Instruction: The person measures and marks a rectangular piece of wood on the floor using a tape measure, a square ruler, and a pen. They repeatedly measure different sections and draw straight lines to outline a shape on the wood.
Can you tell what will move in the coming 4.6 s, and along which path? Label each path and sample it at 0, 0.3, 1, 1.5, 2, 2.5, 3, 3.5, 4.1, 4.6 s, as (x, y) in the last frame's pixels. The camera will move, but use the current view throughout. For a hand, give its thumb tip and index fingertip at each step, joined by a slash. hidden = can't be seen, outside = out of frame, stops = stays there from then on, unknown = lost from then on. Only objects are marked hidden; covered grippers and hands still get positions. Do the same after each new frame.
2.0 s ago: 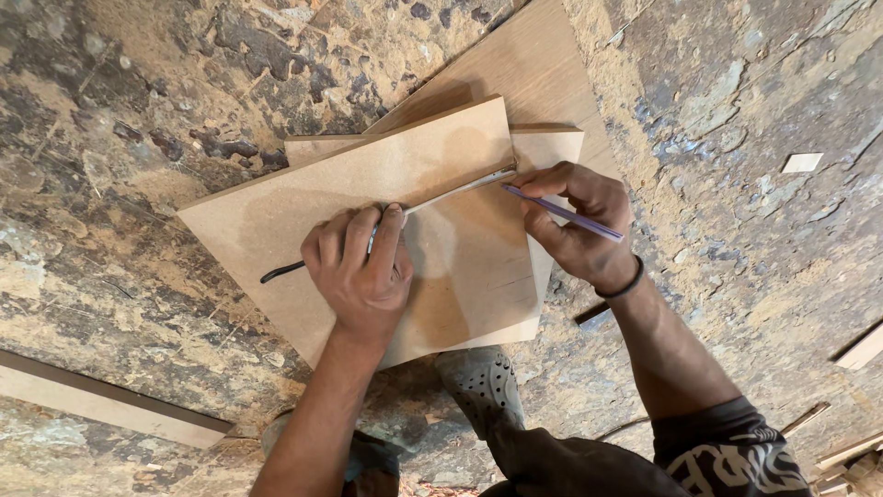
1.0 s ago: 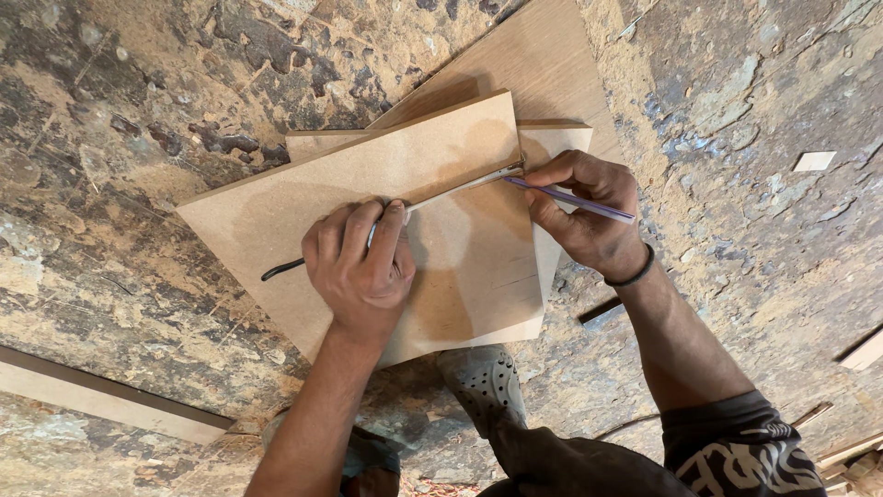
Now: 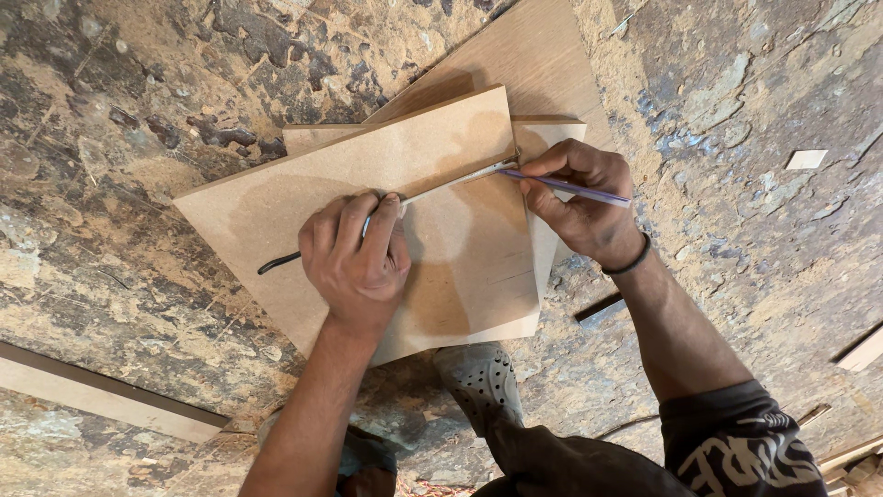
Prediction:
purple pen: (567, 188) (563, 179) (512, 286) (491, 304) (545, 237) (535, 225) (552, 252) (546, 251) stops
white and blue tape measure: (368, 226) (366, 219) (385, 348) (437, 330) (392, 286) (386, 276) (383, 275) (378, 271) stops
left hand: (392, 211)/(392, 200) (393, 198)/(389, 193) (415, 330)/(420, 316) (465, 309)/(454, 308) (417, 255)/(410, 255) (400, 257)/(403, 249) (396, 261)/(401, 253) (391, 255)/(397, 253) stops
right hand: (524, 189)/(529, 177) (520, 181)/(525, 169) (468, 308)/(485, 259) (458, 312)/(464, 284) (516, 224)/(523, 219) (505, 216)/(512, 205) (530, 244)/(523, 236) (520, 247)/(516, 237) stops

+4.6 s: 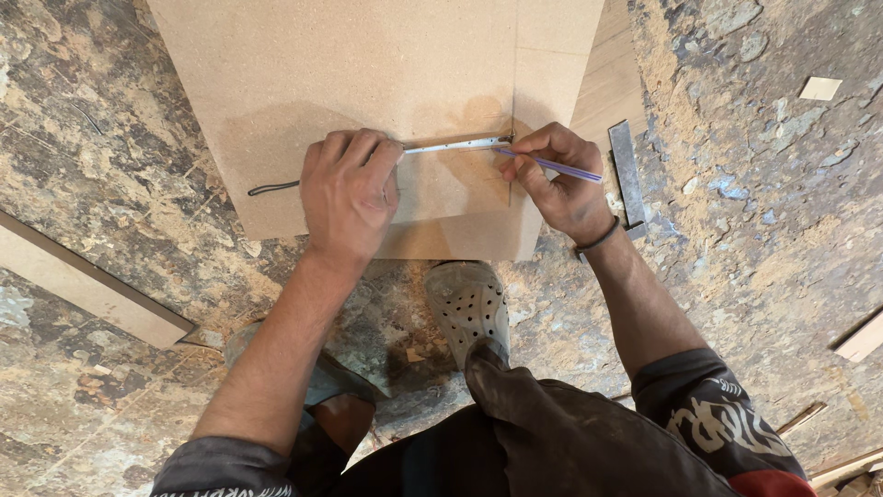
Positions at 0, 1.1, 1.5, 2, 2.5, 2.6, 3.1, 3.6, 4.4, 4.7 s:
purple pen: (548, 164) (638, 219) (566, 229) (527, 176) (526, 179) (525, 179) (524, 180) (524, 178) (532, 178) (525, 174)
white and blue tape measure: (367, 163) (333, 126) (339, 134) stops
metal try square: (628, 179) (612, 195) (530, 185) (469, 164) (470, 161) (469, 161) (469, 160) (470, 157) stops
left hand: (384, 155)/(393, 155) (436, 152)/(427, 132) (476, 260)/(493, 226) (435, 246)/(453, 216) (440, 245)/(450, 214) (438, 240)/(450, 213) (434, 244)/(449, 215) (438, 233)/(448, 211) stops
right hand: (521, 159)/(517, 154) (611, 199)/(631, 188) (520, 213)/(537, 202) (498, 162)/(511, 152) (497, 167)/(509, 163) (497, 168)/(509, 163) (496, 168)/(507, 162) (497, 166)/(508, 160) (513, 168)/(510, 151) (505, 163)/(503, 153)

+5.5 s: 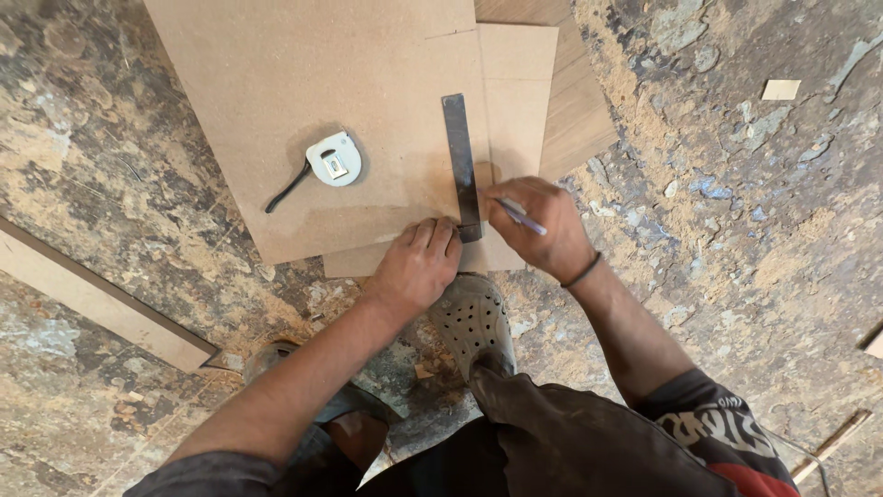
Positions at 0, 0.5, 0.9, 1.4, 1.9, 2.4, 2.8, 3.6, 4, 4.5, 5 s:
purple pen: (516, 215) (564, 141) (498, 156) (505, 48) (499, 129) (492, 136) (490, 137) (498, 130) (495, 135) (497, 147) (496, 138)
metal try square: (462, 171) (431, 169) (466, 81) outside (438, 2) (433, 12) (434, 3) (440, 35) (441, 35) (442, 36) (439, 29)
left hand: (440, 257)/(445, 234) (436, 240)/(426, 220) (434, 184)/(440, 161) outside outside outside outside (427, 19)/outside (428, 19)/outside (428, 20)/outside (432, 6)/outside
right hand: (492, 195)/(487, 189) (537, 121)/(530, 111) (475, 140)/(463, 129) (458, 48)/(483, 7) (476, 123)/(481, 98) (471, 125)/(474, 108) (469, 127)/(473, 109) (481, 107)/(473, 97) (473, 106)/(466, 94) (475, 113)/(468, 106) (471, 110)/(466, 103)

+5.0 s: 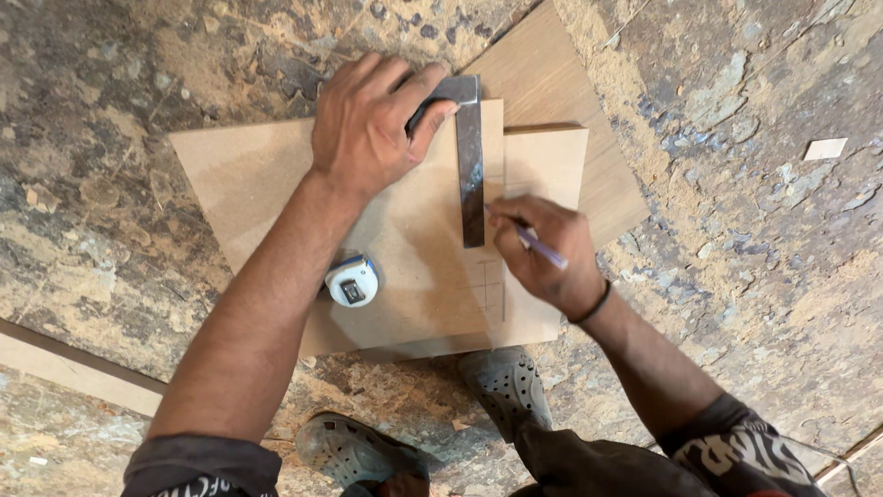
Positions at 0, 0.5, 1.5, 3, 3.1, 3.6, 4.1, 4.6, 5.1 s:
purple pen: (530, 239) (587, 206) (551, 227) (556, 275) (572, 258) (665, 265) (572, 270) (565, 263) (550, 266)
white and blue tape measure: (352, 282) (333, 285) (293, 291) (308, 271) (318, 290) (337, 341) (298, 350) (284, 363) (349, 340)
metal try square: (469, 149) (543, 142) (683, 221) stops
square MDF board: (362, 226) (362, 226) (397, 192) outside stops
square MDF board: (542, 166) (542, 166) (542, 166) (428, 222) (430, 225) (465, 217) (435, 282) (440, 267) (418, 264)
left hand: (456, 108)/(442, 65) (511, 176)/(491, 119) (352, 240)/(291, 216) (342, 223)/(299, 208) (334, 229)/(326, 229) (345, 292)/(322, 253) (330, 296)/(360, 278) (351, 320)/(322, 282) (385, 319)/(363, 312)
right hand: (503, 213)/(496, 201) (546, 187)/(546, 173) (516, 191)/(530, 162) (513, 256)/(533, 225) (531, 234)/(551, 212) (586, 249)/(606, 221) (536, 252)/(532, 242) (542, 246)/(531, 240) (518, 247)/(527, 224)

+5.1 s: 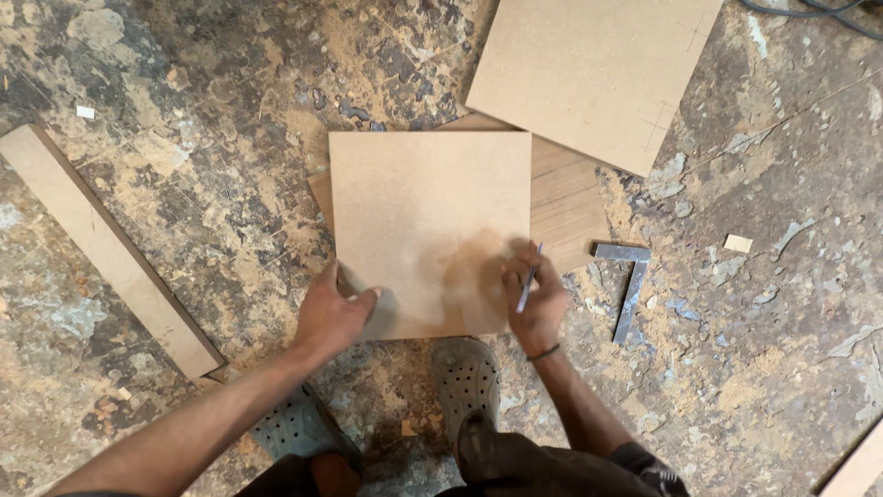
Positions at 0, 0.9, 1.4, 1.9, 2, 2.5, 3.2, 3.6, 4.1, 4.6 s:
purple pen: (528, 279) (526, 324) (528, 300) (548, 303) (547, 301) (546, 306) (526, 323) stops
white and blue tape measure: (345, 290) (399, 327) (316, 315) (329, 317) (329, 320) (324, 323) stops
square MDF board: (430, 232) (426, 209) stops
left hand: (376, 292)/(356, 286) (423, 329)/(419, 319) (328, 316)/(332, 314) (341, 320)/(341, 320) (341, 322)/(340, 323) (334, 324)/(331, 323) (324, 330)/(329, 319) stops
right hand: (506, 258)/(518, 239) (489, 308)/(492, 306) (495, 282)/(508, 273) (518, 290)/(530, 279) (520, 291)/(532, 278) (520, 299)/(532, 287) (493, 315)/(495, 309) stops

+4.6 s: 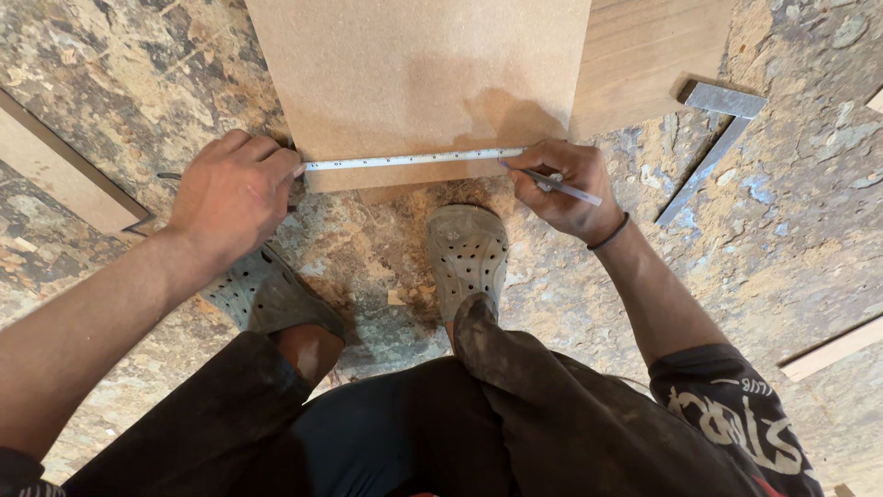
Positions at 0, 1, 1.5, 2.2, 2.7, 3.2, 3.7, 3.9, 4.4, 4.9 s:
purple pen: (555, 185) (609, 152) (433, 214) (453, 198) (519, 156) (511, 156) (446, 139) (458, 136) (450, 141) (449, 140)
white and blue tape measure: (280, 170) (307, 180) (412, 207) (427, 195) (500, 157) (493, 162) (471, 159) stops
left hand: (283, 177)/(293, 164) (327, 175)/(322, 179) (392, 171)/(408, 184) (386, 195)/(391, 200) (334, 162)/(329, 172) (467, 195)/(468, 165) (477, 188)/(479, 173) (481, 185)/(483, 165) (478, 185)/(480, 166) (471, 186)/(474, 173)
right hand: (515, 178)/(515, 167) (573, 121)/(594, 99) (404, 225)/(401, 187) (415, 204)/(412, 176) (496, 164)/(493, 145) (479, 172)/(475, 139) (419, 149)/(418, 148) (427, 150)/(433, 150) (424, 152)/(424, 148) (425, 149)/(423, 147)

